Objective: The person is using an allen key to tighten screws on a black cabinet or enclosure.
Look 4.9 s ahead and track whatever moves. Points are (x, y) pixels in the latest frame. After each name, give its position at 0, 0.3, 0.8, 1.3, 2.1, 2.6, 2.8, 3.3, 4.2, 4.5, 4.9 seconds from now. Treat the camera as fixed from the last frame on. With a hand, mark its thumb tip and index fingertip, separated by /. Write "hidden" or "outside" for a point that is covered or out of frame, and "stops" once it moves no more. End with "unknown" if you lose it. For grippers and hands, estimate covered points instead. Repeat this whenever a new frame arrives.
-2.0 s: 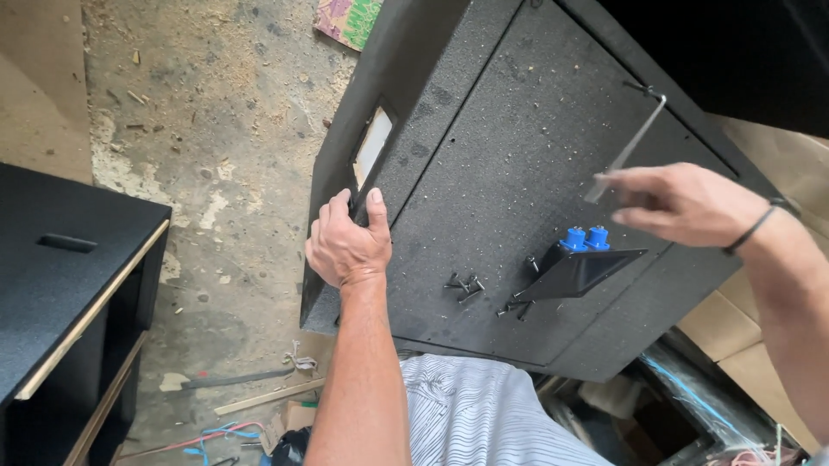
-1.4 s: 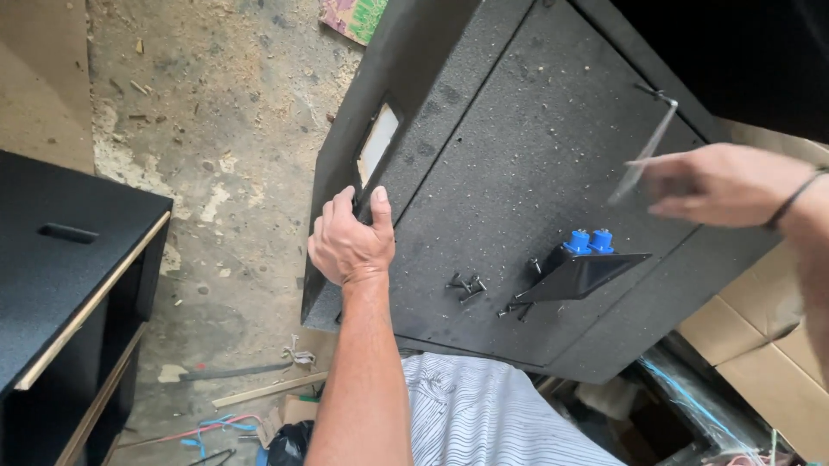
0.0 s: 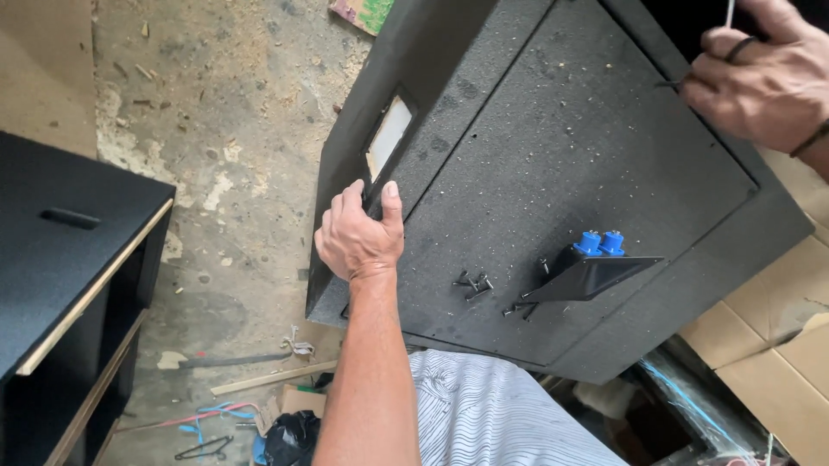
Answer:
silver allen key: (729, 16) (783, 20) (673, 159) (650, 158) (733, 39) (739, 15) (784, 18) (661, 157) (720, 35) (736, 48) (697, 148)
right hand: (705, 85)/(707, 78) (694, 102)/(694, 97) (674, 84)/(675, 100) (679, 76)/(679, 114) (690, 90)/(684, 119) (717, 89)/(716, 89) (707, 99)/(716, 93) (700, 87)/(699, 104) (681, 69)/(683, 120) (713, 96)/(731, 53) (687, 101)/(713, 76)

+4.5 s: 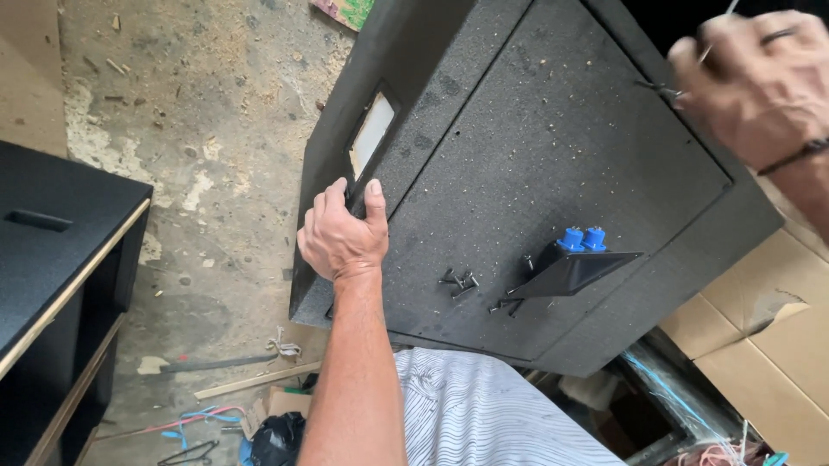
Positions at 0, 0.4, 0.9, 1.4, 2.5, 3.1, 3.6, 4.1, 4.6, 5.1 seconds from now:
silver allen key: (710, 45) (674, 144) (607, 152) (697, 52) (589, 68) (623, 138) (653, 143) (669, 138) (659, 147) (607, 112)
right hand: (688, 92)/(705, 51) (664, 97)/(689, 73) (639, 129)/(650, 94) (708, 63)/outside (595, 136)/(620, 133) (599, 228)/(614, 225) (655, 211)/(676, 216) (666, 199)/(681, 207) (671, 184)/(679, 170) (645, 175)/(639, 176)

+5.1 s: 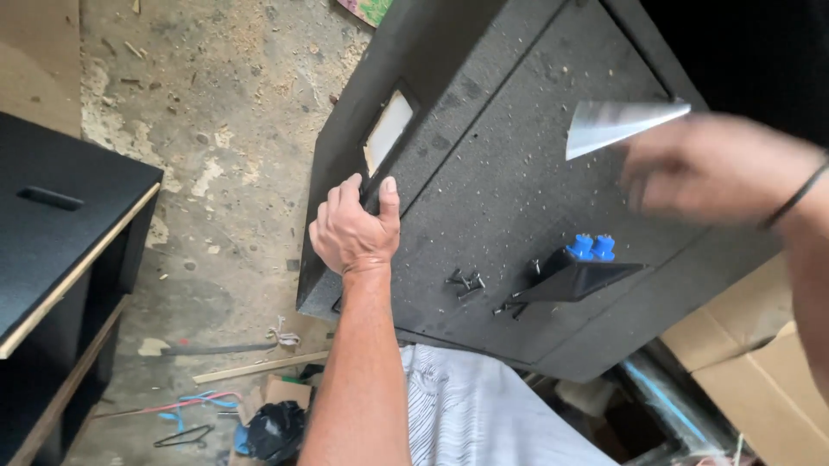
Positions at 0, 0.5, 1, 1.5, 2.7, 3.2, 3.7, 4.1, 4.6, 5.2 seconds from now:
silver allen key: (624, 123) (663, 160) (727, 103) (718, 116) (633, 151) (635, 152) (650, 158) (678, 144) (705, 75) (698, 115)
right hand: (659, 188)/(653, 189) (664, 220)/(664, 228) (735, 142)/(746, 132) (714, 155)/(728, 152) (665, 210)/(646, 196) (651, 214)/(647, 221) (658, 217)/(659, 217) (679, 192)/(703, 197) (712, 98)/(725, 96) (708, 153)/(718, 152)

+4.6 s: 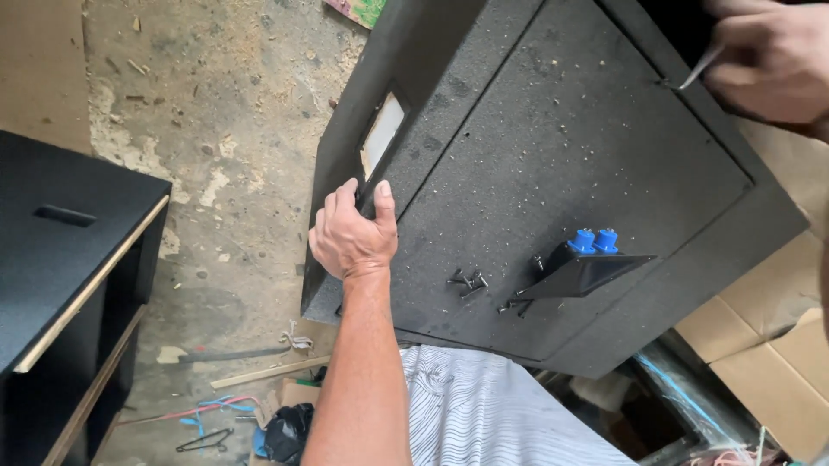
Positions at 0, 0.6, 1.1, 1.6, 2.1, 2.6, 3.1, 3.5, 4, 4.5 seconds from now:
silver allen key: (702, 63) (697, 104) (719, 60) (716, 76) (659, 144) (642, 66) (711, 55) (626, 121) (698, 103) (714, 73)
right hand: (711, 86)/(724, 83) (709, 142)/(719, 141) (721, 99)/(739, 102) (721, 110)/(733, 102) (677, 185)/(673, 184) (678, 159)/(649, 124) (705, 113)/(701, 106) (645, 199)/(619, 196) (697, 174)/(701, 150) (722, 88)/(721, 74)

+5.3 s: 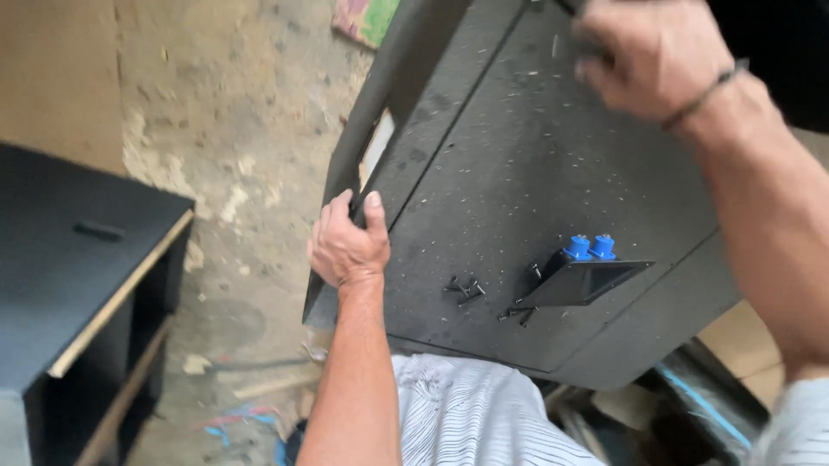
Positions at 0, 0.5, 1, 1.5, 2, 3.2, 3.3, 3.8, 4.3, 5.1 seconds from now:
silver allen key: (680, 94) (664, 106) (683, 80) (672, 81) hidden (642, 134) (606, 121) (602, 125) (638, 136) (649, 86)
right hand: (592, 64)/(595, 43) (688, 135)/(711, 150) (742, 49)/(742, 89) (697, 62)/(698, 88) unknown

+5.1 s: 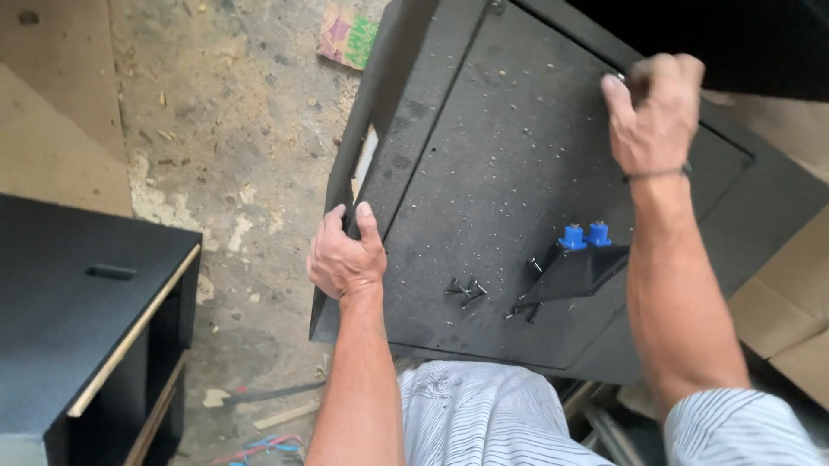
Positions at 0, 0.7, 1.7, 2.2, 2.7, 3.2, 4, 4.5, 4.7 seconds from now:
silver allen key: (622, 78) (483, 289) (510, 298) stops
black screw: hidden hidden (583, 279) (703, 110) (703, 130) hidden hidden hidden hidden
left hand: (363, 207)/(345, 209) (360, 205)/(349, 212) (387, 230)/(335, 222) (391, 233)/(338, 224) (396, 236)/(342, 225) (389, 229)/(334, 222) (392, 235)/(339, 227) stops
right hand: (614, 82)/(632, 96) (489, 303)/(495, 310) (583, 282)/(587, 287) (690, 112)/(716, 105) (694, 121)/(702, 129) (679, 119)/(676, 122) (696, 118)/(698, 123) (694, 128)/(697, 131) (685, 130)/(694, 127)

